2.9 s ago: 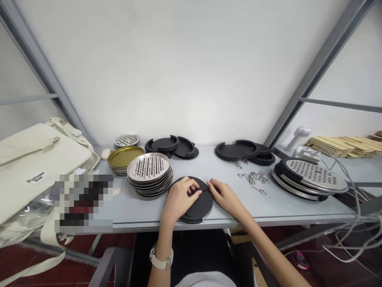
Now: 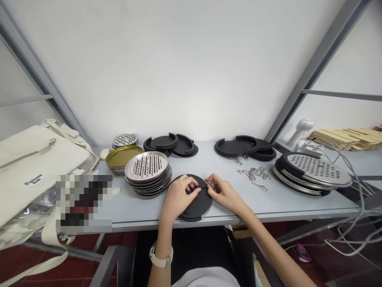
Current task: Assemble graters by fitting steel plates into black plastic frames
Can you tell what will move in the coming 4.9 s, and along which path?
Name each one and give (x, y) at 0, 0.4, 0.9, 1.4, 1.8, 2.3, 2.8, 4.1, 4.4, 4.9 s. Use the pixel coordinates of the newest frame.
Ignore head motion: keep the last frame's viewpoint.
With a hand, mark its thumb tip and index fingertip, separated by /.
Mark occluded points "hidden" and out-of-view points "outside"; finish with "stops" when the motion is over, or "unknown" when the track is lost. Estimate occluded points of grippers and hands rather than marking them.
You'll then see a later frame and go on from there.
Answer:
right hand: (208, 186)/(206, 184) (208, 186)/(206, 184) (207, 187)/(207, 185) (207, 187)/(208, 184) (208, 187)/(208, 184) (208, 187)/(208, 184) (208, 187)/(209, 186) (208, 182)/(210, 189) (208, 182)/(211, 190) (208, 180)/(214, 190)

